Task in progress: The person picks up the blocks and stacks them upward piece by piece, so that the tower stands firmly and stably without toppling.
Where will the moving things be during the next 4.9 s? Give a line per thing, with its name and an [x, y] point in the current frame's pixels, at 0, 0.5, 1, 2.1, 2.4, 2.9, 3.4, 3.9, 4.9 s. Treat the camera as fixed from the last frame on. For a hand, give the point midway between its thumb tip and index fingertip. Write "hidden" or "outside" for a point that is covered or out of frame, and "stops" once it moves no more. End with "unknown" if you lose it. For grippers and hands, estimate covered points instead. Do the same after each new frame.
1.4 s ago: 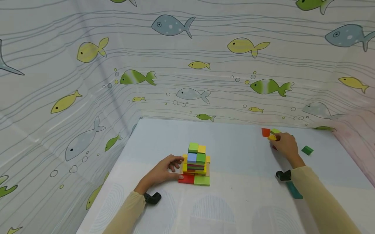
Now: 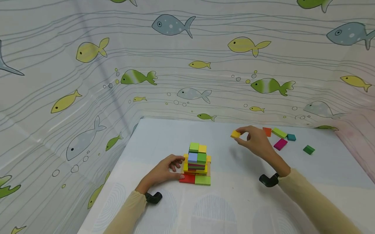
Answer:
yellow square block: [236, 135] [213, 142] [203, 147] stops
dark green square block: [309, 150] [309, 150] [309, 150] [309, 151] [309, 151] [305, 151] [297, 144] [263, 137] [205, 150]
right hand: [233, 137] [211, 145] [200, 149] [296, 138] [309, 146] [306, 154] [296, 147] [262, 140] [203, 154]

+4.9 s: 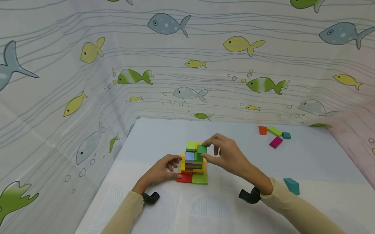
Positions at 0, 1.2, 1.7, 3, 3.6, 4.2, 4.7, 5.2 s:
dark green square block: [202, 150] [190, 153] stops
teal square block: [287, 135] [287, 135] [287, 135] [284, 137] [274, 134] [243, 139] [220, 145] [203, 154]
right hand: [199, 153] [203, 145] [252, 128] [285, 140] [273, 136] [243, 141] [219, 148] [203, 158]

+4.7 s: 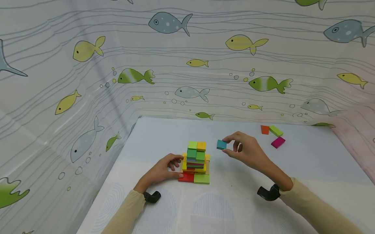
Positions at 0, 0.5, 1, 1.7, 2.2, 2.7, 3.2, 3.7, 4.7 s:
teal square block: [221, 145] [205, 154] [201, 156] stops
magenta rectangular block: [278, 142] [278, 142] [278, 142] [278, 142] [278, 142] [278, 142] [278, 142] [278, 142] [271, 138]
left hand: [179, 168] [179, 168] [179, 168] [181, 141] [185, 143] [180, 148] [180, 166] stops
right hand: [221, 148] [204, 158] [200, 160] [199, 159] [200, 154] [208, 146] [251, 131] [277, 141] [270, 139]

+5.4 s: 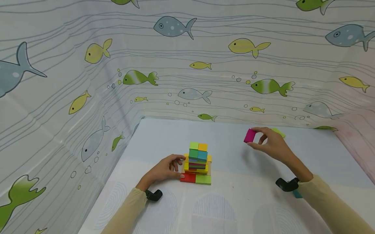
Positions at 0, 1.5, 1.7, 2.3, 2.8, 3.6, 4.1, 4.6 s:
magenta rectangular block: [250, 136] [251, 152] [253, 151] [219, 139] [201, 143] stops
right hand: [248, 137] [250, 154] [252, 154] [219, 143] [200, 147] [232, 131] [276, 135] [281, 138]

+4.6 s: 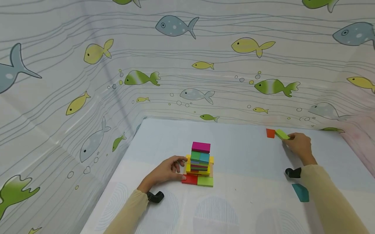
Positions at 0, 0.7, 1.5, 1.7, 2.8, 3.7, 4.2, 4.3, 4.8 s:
lime green rectangular block: [282, 135] [273, 130] [233, 138] [220, 146] [200, 154] stops
right hand: [285, 140] [276, 134] [237, 143] [224, 151] [203, 159] [210, 150] [253, 132] [258, 132] [267, 134]

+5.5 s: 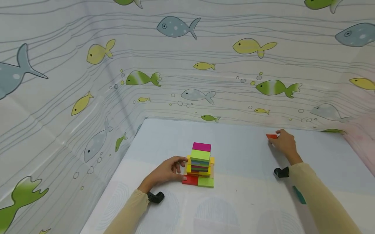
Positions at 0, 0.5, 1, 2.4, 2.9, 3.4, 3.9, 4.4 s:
orange triangular block: [271, 136] [269, 135] [247, 130] [202, 144] stops
right hand: [272, 138] [270, 138] [249, 134] [202, 147] [221, 144] [271, 166] [294, 187] [302, 192]

